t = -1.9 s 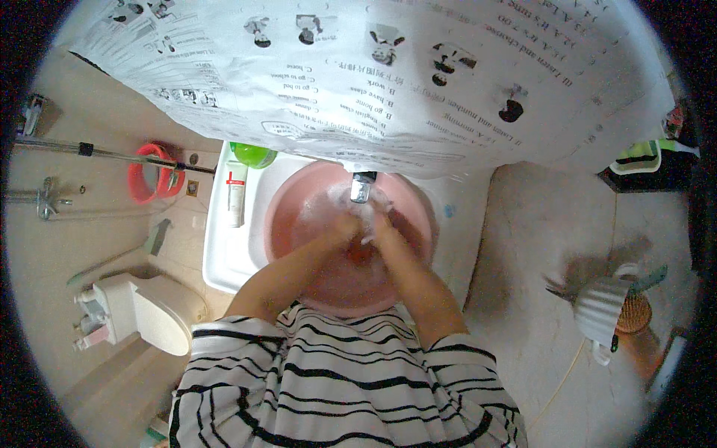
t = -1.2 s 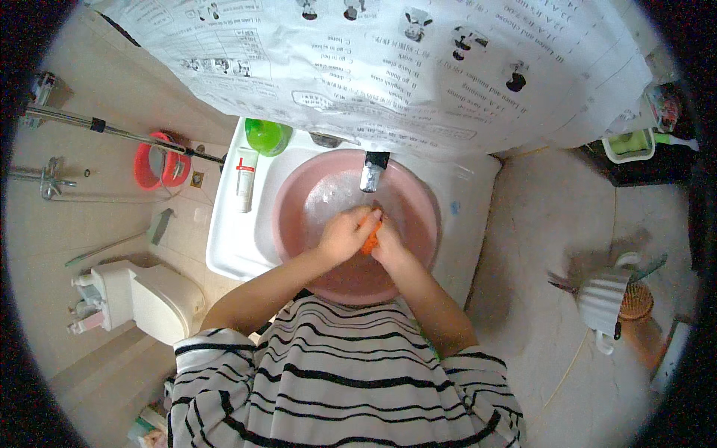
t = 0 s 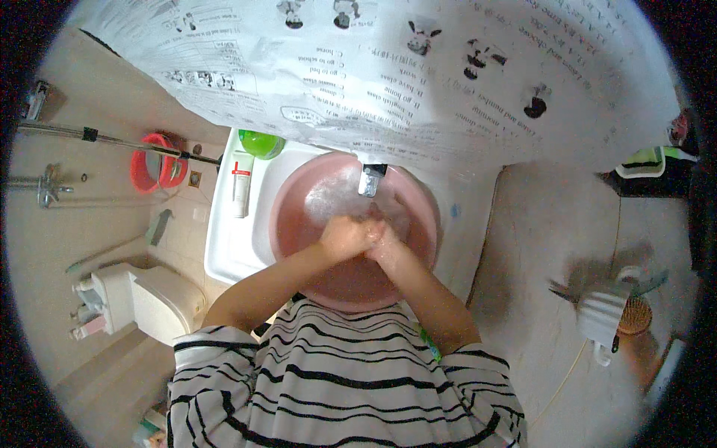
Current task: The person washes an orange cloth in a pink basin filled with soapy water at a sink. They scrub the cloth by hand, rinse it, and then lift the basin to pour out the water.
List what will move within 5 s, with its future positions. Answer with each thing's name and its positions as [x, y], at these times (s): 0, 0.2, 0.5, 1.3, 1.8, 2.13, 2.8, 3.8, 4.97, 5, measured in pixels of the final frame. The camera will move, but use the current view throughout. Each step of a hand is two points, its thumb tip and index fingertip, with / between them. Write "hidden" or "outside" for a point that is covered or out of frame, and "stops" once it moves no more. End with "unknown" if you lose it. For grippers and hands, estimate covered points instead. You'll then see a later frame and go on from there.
orange cloth: [371, 236] [364, 242] [364, 214] [359, 240] [353, 234] [362, 241] [359, 242] [359, 230] [362, 237] [366, 237]
left hand: [380, 226]/[373, 227] [368, 214]/[366, 217] [326, 208]/[330, 192] [352, 205]/[348, 201] [365, 209]/[358, 216] [370, 213]/[362, 215] [362, 203]/[356, 206] [347, 205]/[346, 204] [353, 208]/[343, 202] [357, 210]/[346, 204]
right hand: [368, 207]/[356, 208] [379, 205]/[366, 208] [415, 199]/[410, 211] [373, 205]/[375, 208] [365, 209]/[346, 207] [366, 215]/[349, 214] [371, 198]/[370, 200] [376, 203]/[375, 203] stops

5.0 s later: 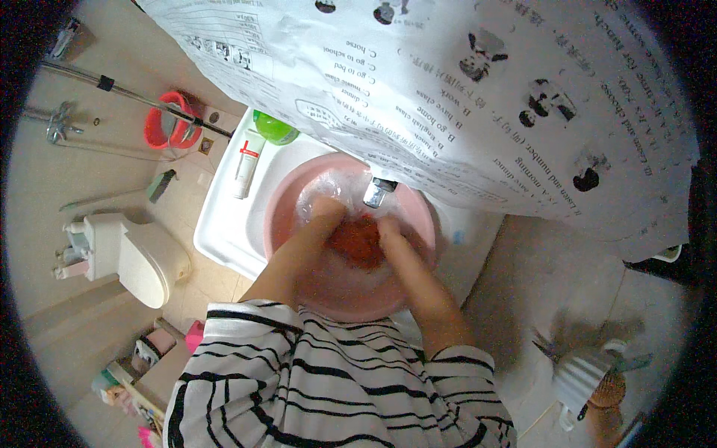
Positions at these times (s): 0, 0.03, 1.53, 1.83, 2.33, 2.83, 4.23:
left hand: [356, 210]/[347, 202] [359, 212]/[350, 204] [374, 221]/[367, 220] [355, 205]/[350, 201] [389, 223]/[391, 221] [354, 204]/[349, 188] [366, 214]/[362, 218]
right hand: [377, 212]/[380, 213] [376, 212]/[378, 212] [367, 207]/[355, 209] [381, 210]/[375, 211] [366, 205]/[362, 207] [382, 214]/[388, 214] [374, 207]/[372, 211]

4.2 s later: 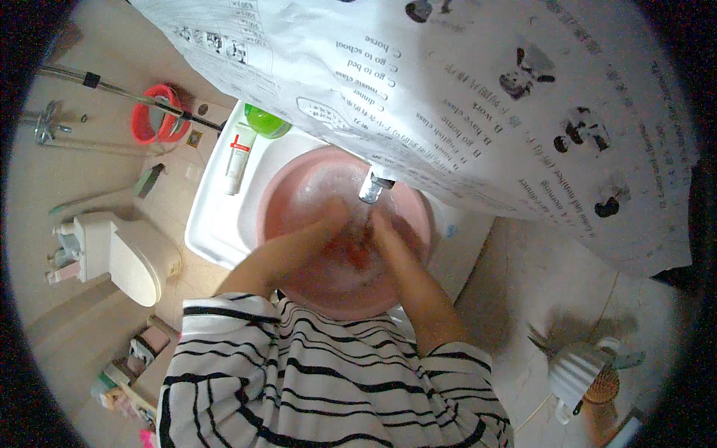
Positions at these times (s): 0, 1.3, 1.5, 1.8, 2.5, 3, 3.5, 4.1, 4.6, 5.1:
orange cloth: [354, 249] [348, 236] [349, 220] [364, 237] [361, 220] [365, 230] [359, 219] [368, 216] [357, 226] [353, 228]
left hand: [359, 208]/[354, 212] [351, 210]/[350, 206] [362, 242]/[362, 231] [387, 284]/[379, 274] [337, 211]/[337, 195] [379, 234]/[378, 228] [342, 204]/[338, 196] [370, 218]/[366, 216] [348, 208]/[340, 200] [341, 216]/[335, 206]
right hand: [365, 200]/[364, 204] [373, 212]/[375, 212] [376, 213]/[357, 210] [369, 230]/[355, 221] [375, 213]/[364, 210] [364, 199]/[348, 199] [385, 213]/[373, 212] [368, 198]/[360, 197] [375, 211]/[357, 208] [364, 208]/[368, 209]

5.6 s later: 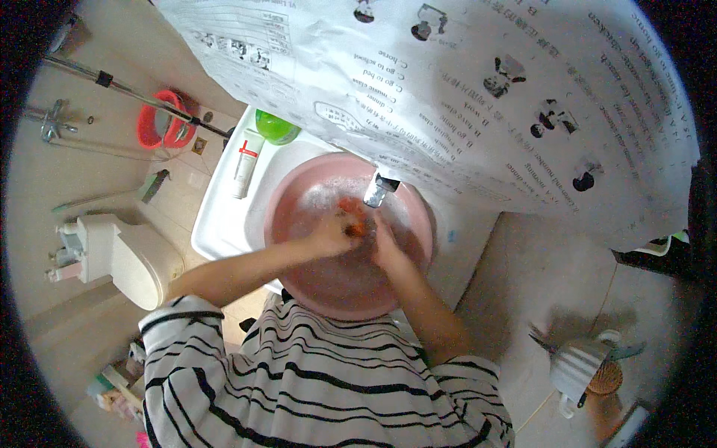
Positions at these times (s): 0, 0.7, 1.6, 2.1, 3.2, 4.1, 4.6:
orange cloth: [354, 217] [358, 249] [371, 250] [436, 263] [486, 277] [496, 268] [456, 279]
pink basin: [348, 236] [348, 236] [348, 236] [352, 234] [383, 263] [390, 264] [351, 253]
left hand: [359, 241]/[359, 230] [376, 260]/[373, 246] [355, 219]/[356, 222] [283, 210]/[279, 192] [309, 249]/[305, 236] [322, 256]/[318, 247] [276, 245]/[269, 219]
right hand: [374, 212]/[359, 212] [378, 222]/[354, 217] [389, 232]/[384, 226] [441, 244]/[435, 245] [495, 254]/[481, 256] [507, 246]/[491, 239] [455, 263]/[449, 256]

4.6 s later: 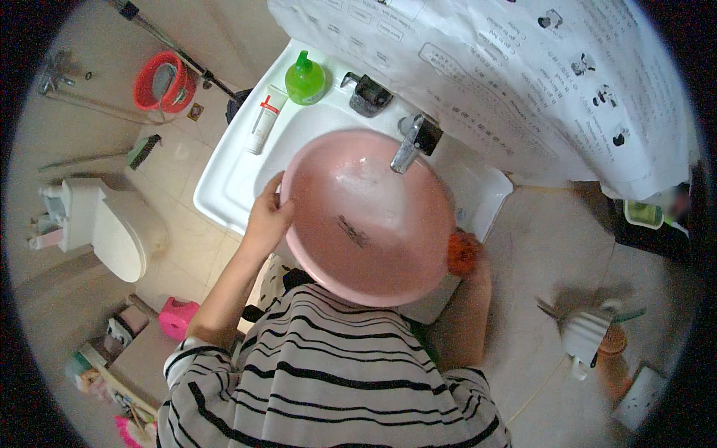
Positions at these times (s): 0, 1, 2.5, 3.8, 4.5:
orange cloth: [462, 253] [383, 257] [340, 256] [392, 209] [385, 189]
pink basin: [367, 218] [313, 207] [288, 192] [384, 206] [378, 202]
left hand: [294, 203]/[285, 178] [239, 157]/[232, 130] [312, 83]/[323, 77] [323, 190]/[325, 167] [380, 183]/[374, 170]
right hand: [462, 237]/[455, 231] [388, 235]/[386, 220] [334, 233]/[318, 239] [411, 194]/[416, 187] [401, 187]/[398, 183]

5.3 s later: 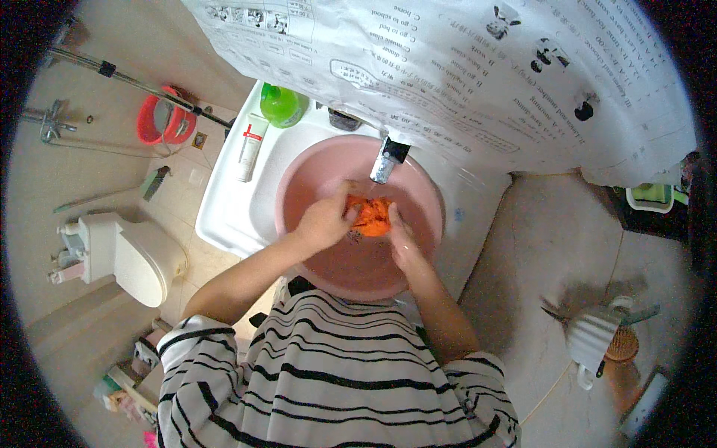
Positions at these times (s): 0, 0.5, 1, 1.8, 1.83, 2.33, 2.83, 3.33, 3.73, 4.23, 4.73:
orange cloth: [370, 216] [375, 223] [380, 230] [375, 209] [376, 212] [380, 226] [378, 206] [367, 208] [361, 218] [377, 228] [385, 209]
left hand: [357, 214]/[355, 197] [358, 225]/[371, 197] [349, 219]/[351, 199] [382, 196]/[377, 194] [387, 199]/[382, 198] [391, 217]/[383, 216] [317, 196]/[315, 182] [323, 201]/[320, 178] [362, 205]/[363, 190] [398, 216]/[394, 215] [399, 227]/[388, 226]
right hand: [394, 207]/[382, 209] [377, 238]/[374, 225] [402, 217]/[403, 214] [386, 197]/[376, 198] [387, 196]/[376, 198] [387, 201]/[369, 200] [451, 209]/[446, 197] [433, 222]/[430, 208] [390, 201]/[384, 203] [390, 197]/[377, 195] [379, 209]/[360, 206]

